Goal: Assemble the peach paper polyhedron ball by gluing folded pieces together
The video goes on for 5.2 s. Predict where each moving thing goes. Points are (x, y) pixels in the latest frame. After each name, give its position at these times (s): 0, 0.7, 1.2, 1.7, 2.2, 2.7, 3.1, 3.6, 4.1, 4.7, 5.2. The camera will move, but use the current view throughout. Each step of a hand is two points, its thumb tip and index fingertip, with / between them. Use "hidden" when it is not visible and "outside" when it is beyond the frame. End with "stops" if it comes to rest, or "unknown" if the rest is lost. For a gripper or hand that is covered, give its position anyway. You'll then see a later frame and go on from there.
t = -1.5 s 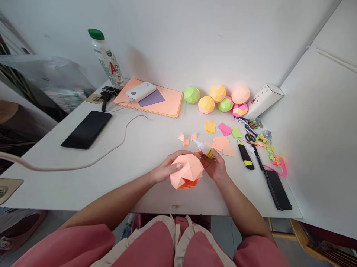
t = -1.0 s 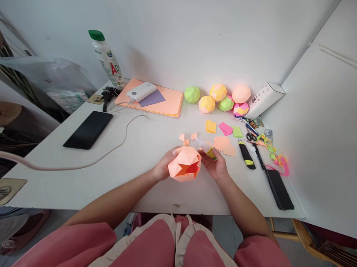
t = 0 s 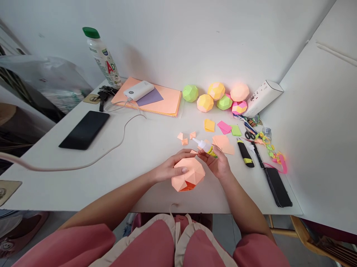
peach paper polyhedron ball: (189, 174) (189, 176) (190, 180) (190, 181) (190, 181) (189, 181) (189, 181) (189, 181) (189, 181) (185, 170) (171, 158)
white glue bottle with yellow label: (207, 148) (215, 154) (213, 157) (213, 158) (214, 157) (212, 159) (212, 159) (212, 159) (213, 159) (222, 152) (222, 154)
left hand: (189, 170)/(199, 156) (193, 172)/(199, 157) (193, 179)/(201, 160) (192, 181)/(199, 159) (192, 180)/(199, 159) (193, 180)/(199, 159) (193, 181)/(200, 160) (193, 181)/(199, 159) (193, 180)/(199, 158) (183, 156)/(196, 152) (164, 138)/(184, 144)
right hand: (213, 146)/(208, 148) (211, 155)/(214, 149) (209, 158)/(212, 151) (207, 159)/(212, 153) (207, 160)/(212, 153) (205, 163)/(209, 154) (205, 164)/(209, 155) (204, 164)/(209, 155) (206, 162)/(210, 154) (224, 152)/(223, 148) (224, 154)/(221, 149)

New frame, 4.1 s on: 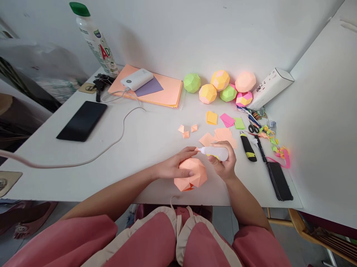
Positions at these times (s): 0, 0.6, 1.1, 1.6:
peach paper polyhedron ball: (191, 174) (186, 163) (172, 151) (171, 147)
white glue bottle with yellow label: (215, 153) (226, 146) (225, 147) (212, 151)
folded peach paper piece: (197, 149) (194, 142) stops
left hand: (194, 174)/(201, 152) (185, 149)/(198, 146) (164, 130)/(185, 137) (164, 129)/(185, 136)
right hand: (208, 156)/(213, 147) (227, 146)/(227, 141) (228, 148)/(224, 142) (222, 139)/(210, 145)

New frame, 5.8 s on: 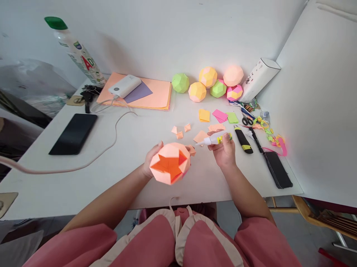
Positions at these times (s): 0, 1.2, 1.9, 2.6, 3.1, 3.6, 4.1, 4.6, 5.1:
peach paper polyhedron ball: (170, 163) (181, 172) (182, 160) (182, 160) (175, 153) (183, 171) (182, 170) (182, 166) (180, 156)
white glue bottle with yellow label: (215, 139) (213, 137) (208, 157) (212, 139) (227, 123) (207, 125) stops
folded peach paper piece: (190, 149) (188, 150) hidden hidden hidden (187, 146) (186, 145) (196, 141) (203, 138)
left hand: (164, 139)/(185, 144) (178, 153)/(196, 156) (180, 143)/(189, 153) (180, 144)/(189, 152) (168, 138)/(185, 147) (179, 158)/(194, 150) (178, 155)/(194, 149) (178, 147)/(191, 158) (173, 138)/(191, 148)
right hand: (225, 132)/(217, 132) (226, 128)/(214, 132) (217, 166)/(211, 150) (225, 137)/(213, 136) (226, 128)/(229, 123) (203, 131)/(206, 123) (198, 142)/(196, 143) (190, 148)/(192, 151) (206, 137)/(205, 139)

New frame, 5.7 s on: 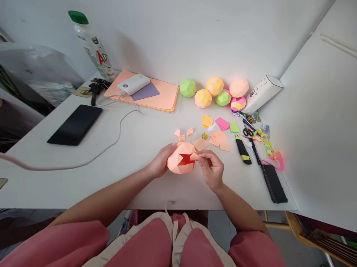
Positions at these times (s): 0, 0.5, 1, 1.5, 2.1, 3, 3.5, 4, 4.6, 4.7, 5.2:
folded peach paper piece: (194, 156) (198, 156) (198, 154) (196, 155) (192, 159) (189, 161) (188, 161) (186, 160) (189, 161) stops
left hand: (177, 142)/(191, 150) (181, 144)/(186, 147) (180, 143)/(187, 149) (180, 143)/(188, 149) (180, 144)/(187, 149) (181, 145)/(190, 154) (181, 145)/(187, 157) (180, 144)/(186, 155) (180, 142)/(184, 149) (179, 142)/(184, 147) (177, 143)/(179, 142)
right hand: (199, 158)/(198, 159) (204, 154)/(203, 157) (202, 154)/(202, 156) (199, 156)/(202, 157) (194, 161)/(197, 162) (191, 162)/(195, 164) (190, 163)/(194, 164) (189, 165)/(194, 164) (192, 163)/(197, 168) (191, 164)/(197, 169) (191, 165)/(197, 171)

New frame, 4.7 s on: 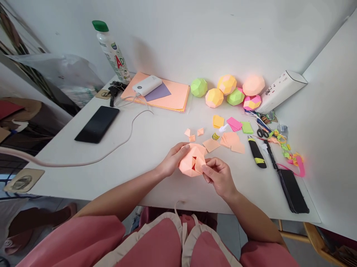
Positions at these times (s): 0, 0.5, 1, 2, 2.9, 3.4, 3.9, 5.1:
left hand: (190, 143)/(195, 148) (188, 144)/(189, 143) (189, 144)/(189, 141) (190, 144)/(193, 145) (192, 146)/(194, 148) stops

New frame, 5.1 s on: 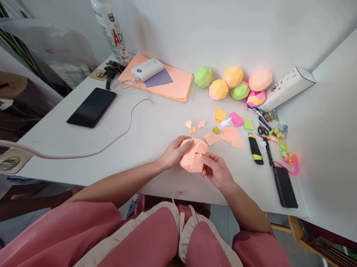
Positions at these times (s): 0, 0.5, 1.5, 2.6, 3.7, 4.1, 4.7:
peach paper polyhedron ball: (194, 155) (193, 157) (193, 157) (194, 157) (195, 163) stops
left hand: (195, 138)/(194, 142) (195, 139)/(194, 142) (196, 142)/(194, 141) (194, 139)/(197, 143) (198, 153)/(205, 148) (196, 153)/(203, 151) (196, 155)/(204, 150)

